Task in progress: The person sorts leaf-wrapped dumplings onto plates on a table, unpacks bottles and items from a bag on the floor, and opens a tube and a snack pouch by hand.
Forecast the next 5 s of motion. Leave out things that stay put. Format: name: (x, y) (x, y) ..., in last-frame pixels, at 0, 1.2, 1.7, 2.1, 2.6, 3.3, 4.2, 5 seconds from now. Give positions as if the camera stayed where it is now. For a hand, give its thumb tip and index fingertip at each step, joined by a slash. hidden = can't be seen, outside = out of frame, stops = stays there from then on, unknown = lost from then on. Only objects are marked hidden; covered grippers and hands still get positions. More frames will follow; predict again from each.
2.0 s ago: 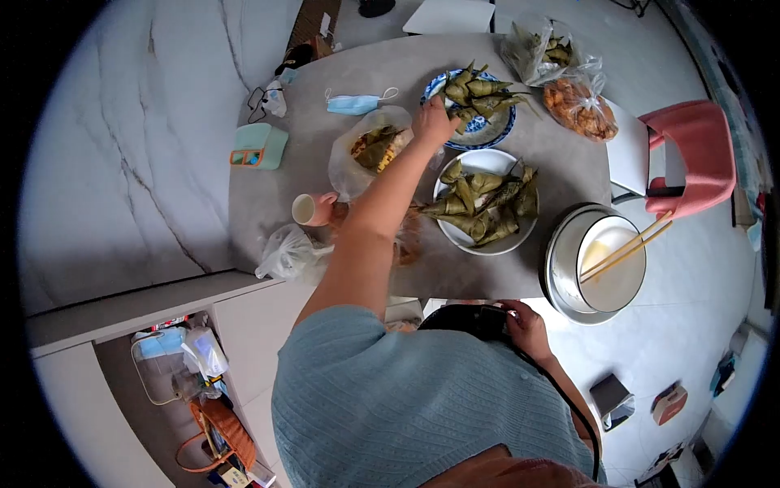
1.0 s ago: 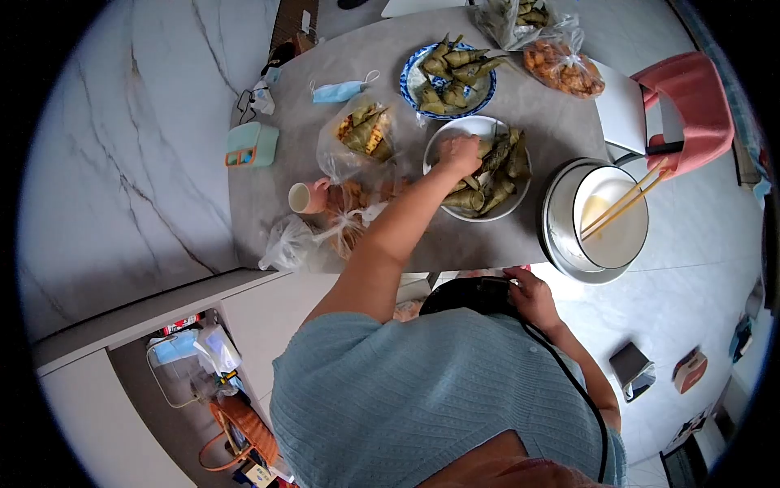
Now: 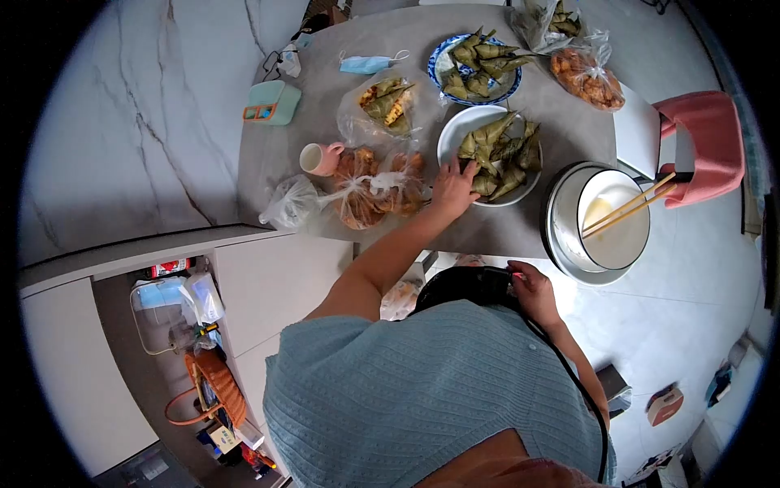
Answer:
leaf-wrapped dumpling: (455, 85) (455, 85) (457, 81) (475, 92) (506, 124) (466, 123) stops
leaf-wrapped dumpling: hidden hidden hidden hidden hidden (496, 176) (494, 158) (508, 179)
left hand: (477, 196)/(470, 161) (483, 129)/(472, 116) (495, 89)/(480, 74) (485, 87)/(478, 86) (510, 128)/(505, 124) (489, 175)/(503, 159) (496, 156)/(482, 146) (501, 187)/(495, 170)

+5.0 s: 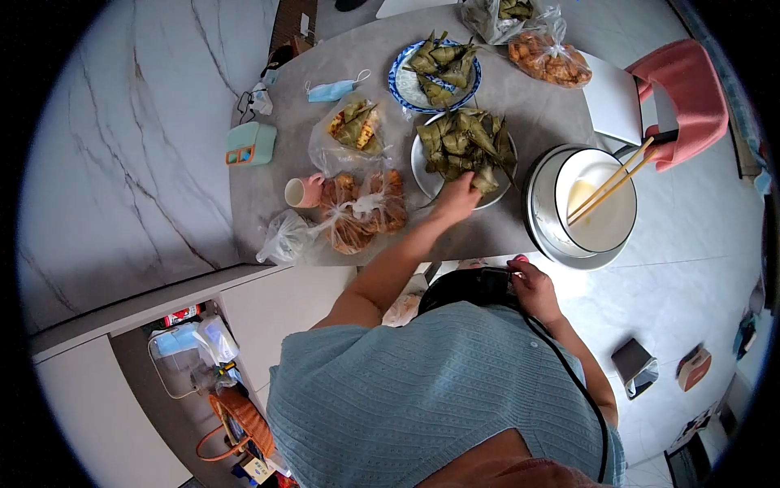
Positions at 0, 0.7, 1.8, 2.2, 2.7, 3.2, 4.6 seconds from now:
leaf-wrapped dumpling: (430, 137) (430, 137) (432, 140) (423, 146) (425, 76) (415, 82) hidden
leaf-wrapped dumpling: hidden hidden (478, 134) (478, 134) (478, 134) (478, 134) (399, 73)
left hand: (477, 189)/(470, 173) (463, 177)/(447, 157) (444, 150)/(425, 131) (436, 160)/(423, 153) (442, 69)/(437, 77) (435, 100)/(440, 91) (409, 83)/(392, 83)

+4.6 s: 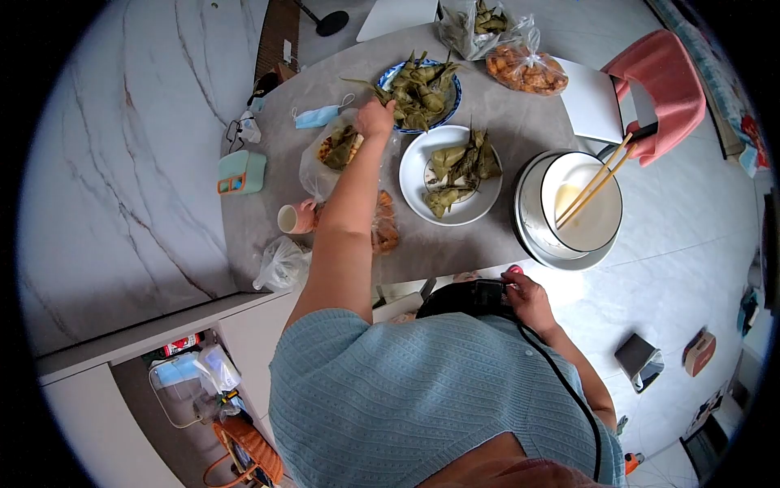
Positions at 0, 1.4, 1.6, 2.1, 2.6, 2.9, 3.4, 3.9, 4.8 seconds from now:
leaf-wrapped dumpling: (442, 199) (436, 133) (437, 116) (413, 88) hidden hidden hidden hidden hidden
leaf-wrapped dumpling: (444, 161) (444, 161) (444, 161) (444, 161) (450, 157) (441, 161) (437, 160) (424, 163) (438, 179)
left hand: (392, 105)/(376, 106) (432, 126)/(440, 119) (428, 107)/(438, 104) (411, 87)/(405, 84) (447, 166)/(444, 151) (444, 168)/(444, 161) (424, 147)/(438, 149) (415, 143)/(430, 149) (439, 181)/(423, 171)

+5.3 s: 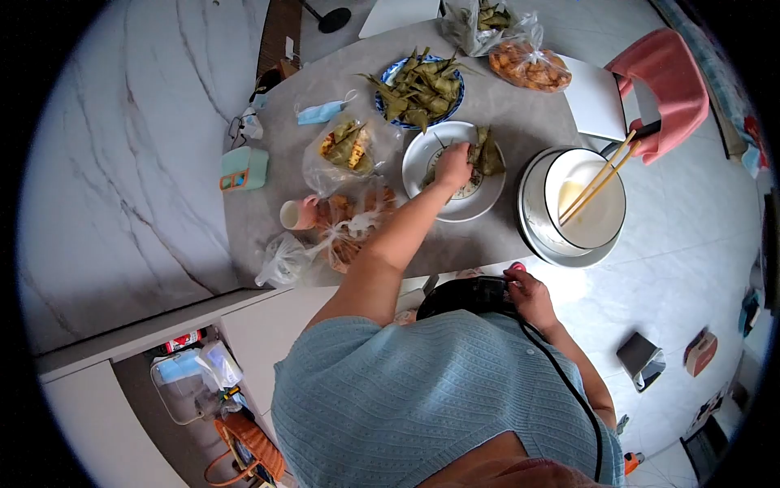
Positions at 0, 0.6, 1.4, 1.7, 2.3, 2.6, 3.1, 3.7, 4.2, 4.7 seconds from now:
leaf-wrapped dumpling: (431, 177) (431, 177) (431, 177) (431, 177) (431, 177) (439, 176) (408, 107) (395, 65) hidden hidden
leaf-wrapped dumpling: (469, 156) (445, 134) (400, 85) (394, 78) hidden hidden hidden hidden hidden hidden
leaf-wrapped dumpling: (489, 159) (489, 159) (489, 159) (489, 159) (489, 159) (489, 159) (489, 159) (489, 159) (489, 159) (468, 137)
left hand: (471, 163)/(466, 146) (434, 136)/(451, 131) (403, 84)/(400, 83) (400, 83)/(386, 79) (428, 136)/(425, 133) (448, 187)/(436, 165) (400, 90)/(396, 87) (396, 65)/(389, 60) (423, 77)/(424, 70) (474, 166)/(480, 142)

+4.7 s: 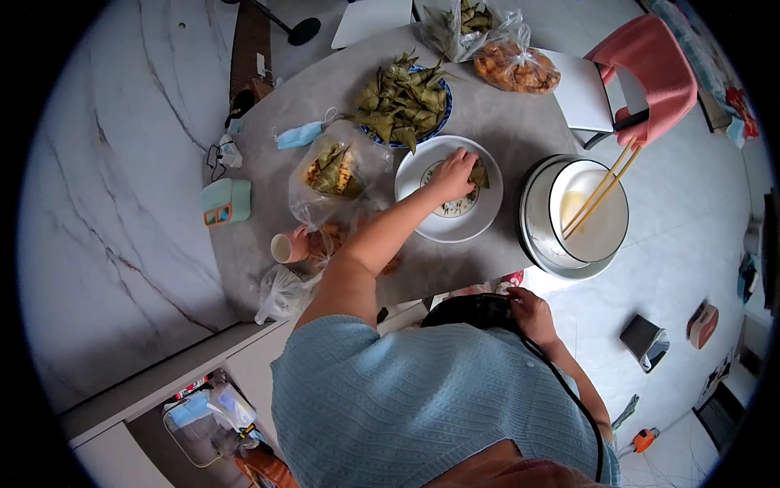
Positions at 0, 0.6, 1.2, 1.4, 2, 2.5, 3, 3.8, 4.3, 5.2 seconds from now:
clear plastic bag of pinkish food: hidden hidden hidden hidden hidden (407, 351) (407, 351) (405, 352) (425, 359) (425, 359)
leaf-wrapped dumpling: (478, 176) (431, 98) hidden hidden hidden hidden hidden hidden hidden hidden
left hand: (470, 183)/(474, 157) (425, 102)/(435, 88) (416, 211)/(402, 200) (419, 235)/(408, 224) (440, 231)/(449, 239) (467, 322)/(469, 323) (463, 374)/(457, 373) (419, 382)/(416, 378) (428, 399)/(424, 395) (318, 320)/(299, 315)
right hand: (515, 304)/(512, 290) (514, 308)/(511, 294) (545, 280)/(539, 272) (570, 278)/(562, 276) (617, 243)/(605, 248) (606, 266)/(603, 267) (570, 299)/(569, 299) (568, 317)/(568, 316) (561, 320)/(561, 317) (560, 318)/(559, 315)

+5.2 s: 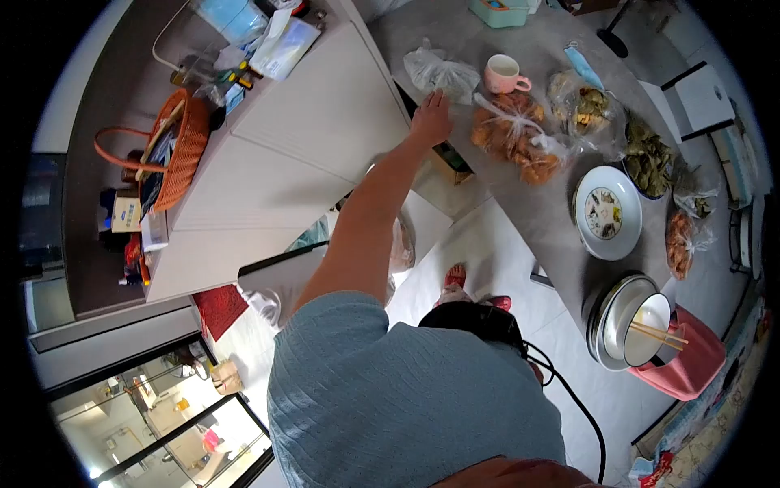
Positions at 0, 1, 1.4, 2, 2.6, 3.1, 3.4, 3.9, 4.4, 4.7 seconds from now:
white plastic bag of dumplings: (441, 73) (438, 73) (479, 98) (558, 233) (562, 234) (577, 243) (581, 251) (578, 260) (531, 280) (476, 319)
left hand: (449, 120)/(446, 98) (444, 78)/(437, 71) (487, 74)/(482, 67) (572, 213)/(578, 202) (549, 204)/(549, 200) (559, 197)/(553, 195) (567, 221)/(562, 219) (572, 232)/(570, 227) (489, 244)/(487, 243) (426, 300)/(421, 293)
right hand: (534, 360)/(531, 358) (526, 359)/(524, 357) (548, 323)/(545, 319) (573, 241)/(576, 233) (593, 250)/(598, 246) (611, 274)/(615, 269) (608, 298)/(610, 294) (630, 315)/(625, 306) (604, 332)/(595, 317) (545, 345)/(541, 339)

